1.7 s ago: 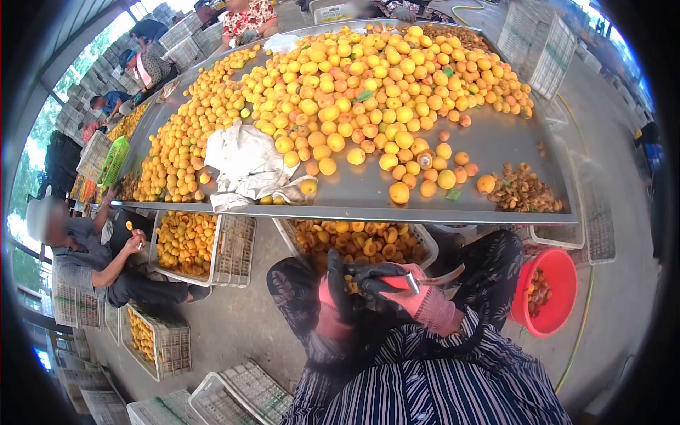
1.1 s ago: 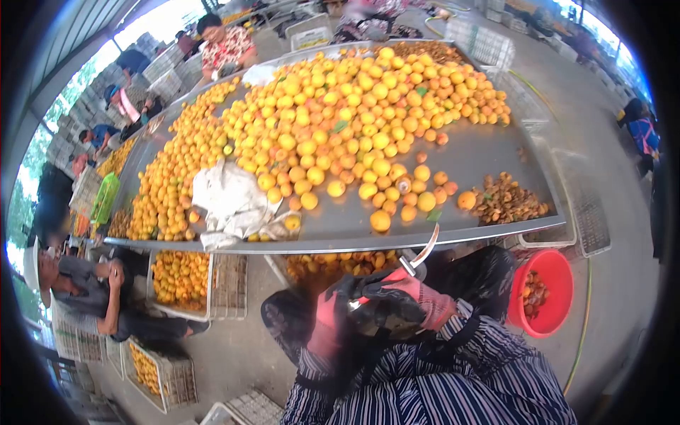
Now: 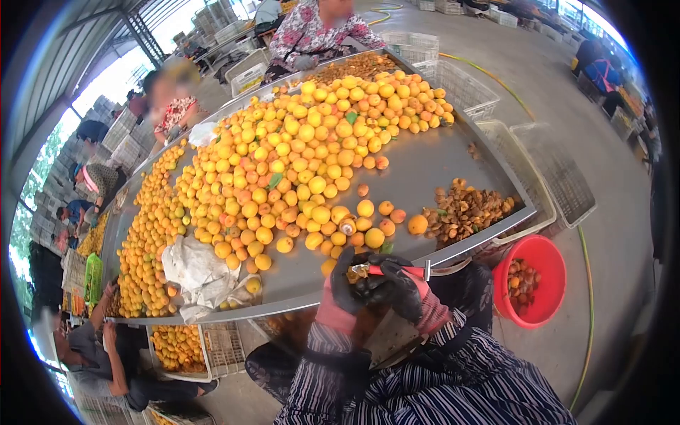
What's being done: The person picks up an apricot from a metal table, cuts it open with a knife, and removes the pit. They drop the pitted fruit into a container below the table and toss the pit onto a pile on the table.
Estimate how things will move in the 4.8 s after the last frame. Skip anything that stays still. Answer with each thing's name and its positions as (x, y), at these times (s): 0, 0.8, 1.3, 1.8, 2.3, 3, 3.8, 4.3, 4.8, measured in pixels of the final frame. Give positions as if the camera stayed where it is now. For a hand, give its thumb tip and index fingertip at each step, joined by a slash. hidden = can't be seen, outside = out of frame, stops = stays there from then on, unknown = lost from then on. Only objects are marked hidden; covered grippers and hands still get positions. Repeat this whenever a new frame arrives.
red-handled curved knife: (412, 272) (359, 215) (342, 222) (358, 215) (403, 197) (461, 230) (479, 224) (505, 209) (499, 200)
yellow apricot with blemish: (347, 226) (347, 226) (352, 226) (356, 225) (360, 224) (352, 215) (453, 204) (451, 192) (467, 193)
left hand: (346, 253)/(368, 254) (360, 299)/(364, 300) (340, 311)/(344, 300) (350, 242)/(333, 224) (368, 234)/(344, 215) (359, 215)/(337, 209) (456, 207)/(457, 192) (454, 194)/(454, 177) (467, 191)/(474, 176)
right hand: (389, 268)/(372, 263) (366, 226)/(368, 211) (346, 234)/(351, 203) (359, 225)/(358, 208) (403, 210)/(410, 196) (463, 251)/(464, 232) (492, 245)/(487, 221) (509, 225)/(509, 210) (498, 219)/(487, 211)

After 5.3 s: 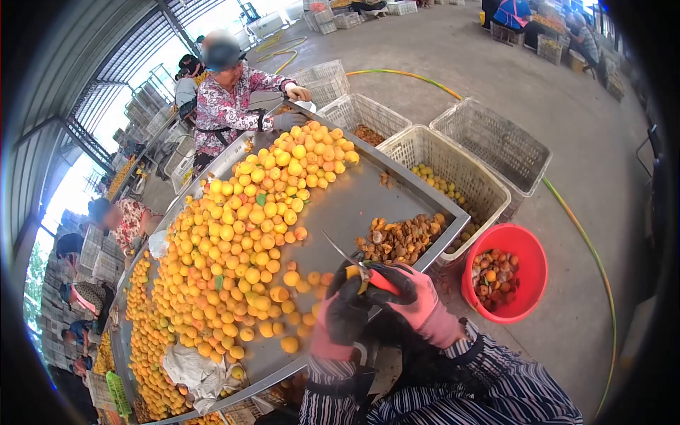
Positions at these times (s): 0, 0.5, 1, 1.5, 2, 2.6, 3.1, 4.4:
red-handled curved knife: (363, 272) (405, 262) (386, 298) (381, 289) (323, 375) (294, 406) (297, 408) (285, 392)
yellow apricot with blemish: (355, 276) (337, 286) (321, 274) (330, 300) (287, 375) (270, 403) (249, 412) (247, 395)
left hand: (353, 282)/(357, 260) (322, 291)/(342, 265) (304, 272)/(332, 254) (325, 312)/(324, 280) (282, 383)/(288, 352) (269, 412)/(268, 385) (237, 420)/(240, 392) (237, 398)/(245, 383)
right hand: (384, 295)/(382, 265) (411, 277)/(404, 271) (404, 307)/(392, 298) (397, 304)/(387, 295) (342, 387)/(331, 376) (316, 417)/(299, 403) (319, 419)/(305, 402) (296, 399)/(287, 384)

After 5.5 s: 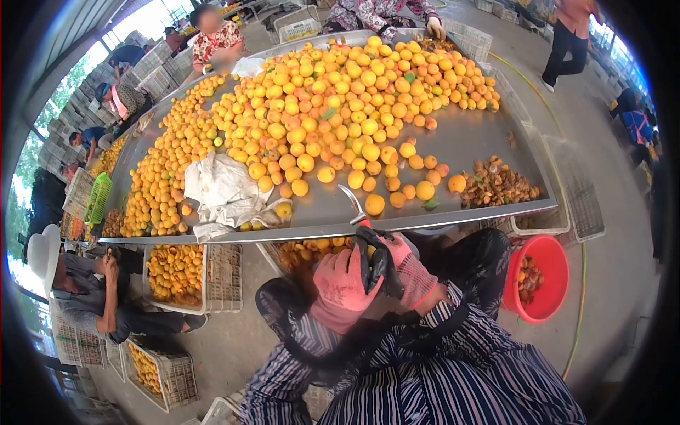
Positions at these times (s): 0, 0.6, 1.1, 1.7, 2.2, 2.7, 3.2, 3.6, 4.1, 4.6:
red-handled curved knife: (360, 218) (352, 219) (350, 236) (334, 231) (426, 229) (420, 251) (428, 251) (418, 257) (432, 240) (440, 236)
yellow apricot with blemish: (371, 253) (367, 250) (365, 271) (354, 282) (345, 261) (347, 256) (346, 258) (355, 258) (353, 245) (366, 232)
left hand: (374, 275)/(354, 240) (371, 271)/(352, 241) (315, 261)/(308, 249) (348, 272)/(360, 258) (329, 246)/(354, 237) (331, 237)/(354, 235) (322, 240)/(341, 235) (369, 258)/(345, 228) (351, 231)/(347, 226) (354, 214)/(368, 217)
right hand: (361, 249)/(353, 240) (363, 237)/(354, 231) (363, 276)/(353, 255) (342, 253)/(352, 228) (393, 241)/(383, 225) (392, 275)/(378, 247) (390, 262)/(379, 242) (389, 271)/(376, 254) (395, 262)/(383, 241) (411, 239)/(398, 230)

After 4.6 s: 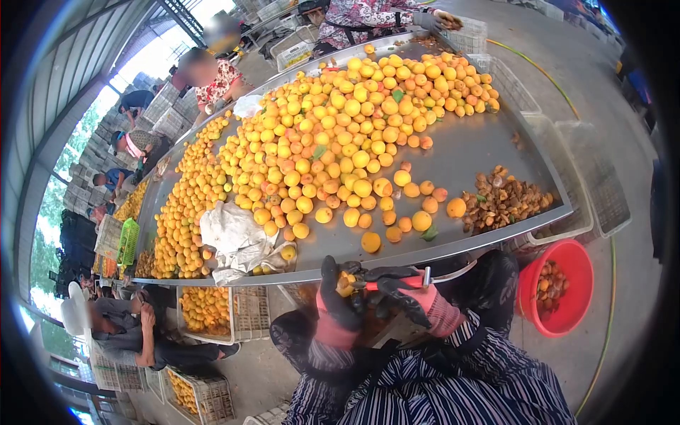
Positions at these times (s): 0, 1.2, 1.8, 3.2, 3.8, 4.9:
red-handled curved knife: (424, 279) (398, 302) (384, 300) (398, 289) (426, 249) (445, 253)
yellow apricot with blemish: (345, 284) (327, 305) (323, 316) hidden hidden (383, 226)
left hand: (331, 269)/(348, 268) (342, 304)/(332, 287) (343, 322)/(327, 300) (357, 253)/(363, 256) (356, 210)/(372, 217) (373, 204)/(385, 209)
right hand: (391, 286)/(380, 277) (368, 316)/(353, 298) (355, 327)/(346, 307) (366, 297)/(358, 271) (388, 253)/(384, 233) (410, 252)/(418, 227)

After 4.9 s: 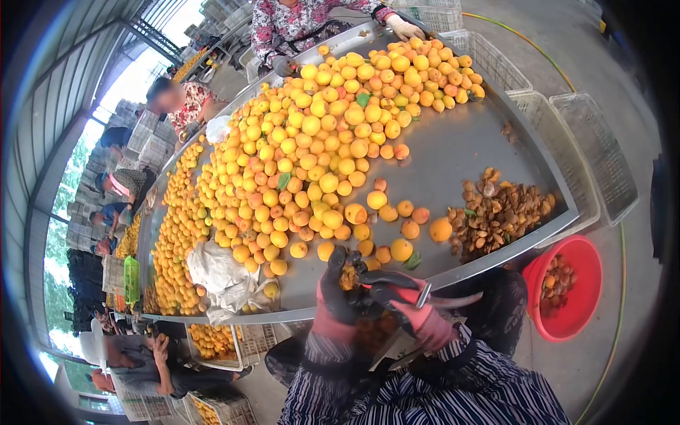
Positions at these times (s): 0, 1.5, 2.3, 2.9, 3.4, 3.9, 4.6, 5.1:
red-handled curved knife: (423, 296) (416, 288) (412, 321) (416, 312) (419, 314) stops
yellow apricot with blemish: (348, 276) (356, 288) (340, 309) (330, 314) (344, 310) (338, 308) (352, 315) (357, 317)
left hand: (335, 253)/(350, 257) (355, 270)/(369, 266) (333, 300)/(334, 279) (316, 299)/(329, 283) (344, 302)/(330, 283) (309, 295)/(330, 279) (337, 298)/(350, 293) (352, 293)/(365, 296)
right hand: (382, 301)/(391, 269) (380, 301)/(370, 285) (368, 333)/(359, 314) (371, 326)/(361, 312) (374, 322)/(363, 310) (372, 333)/(364, 315) stops

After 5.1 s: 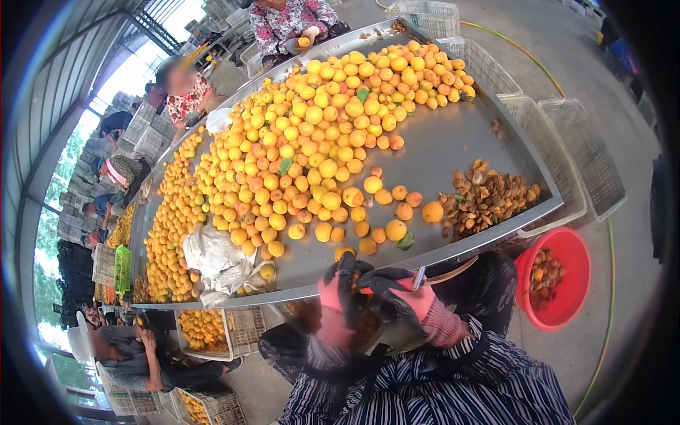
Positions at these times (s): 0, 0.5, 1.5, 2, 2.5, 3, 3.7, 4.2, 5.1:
red-handled curved knife: (419, 279) (423, 263) (493, 210) (412, 211) (442, 228) (438, 283) (457, 275) (505, 227) (363, 351)
yellow apricot with blemish: (356, 285) (357, 267) (372, 301) hidden hidden hidden hidden hidden hidden
orange apricot: (431, 211) (431, 211) (431, 211) (421, 200) (389, 272) (409, 260) (435, 255) (388, 276) (317, 334)
left hand: (352, 260)/(364, 265) (342, 246)/(363, 246) (378, 287)/(382, 284) (359, 311)/(359, 299) (372, 267)/(392, 253) (387, 254)/(406, 246) (402, 257)/(435, 250) (365, 278)/(385, 244) (310, 344)/(316, 303)
right hand: (378, 294)/(368, 282) (386, 268)/(373, 265) (463, 197)/(464, 182) (427, 219)/(430, 197) (428, 257)/(436, 230) (448, 307)/(448, 278) (474, 300)/(472, 265) (507, 242)/(510, 225) (383, 366)/(366, 352)

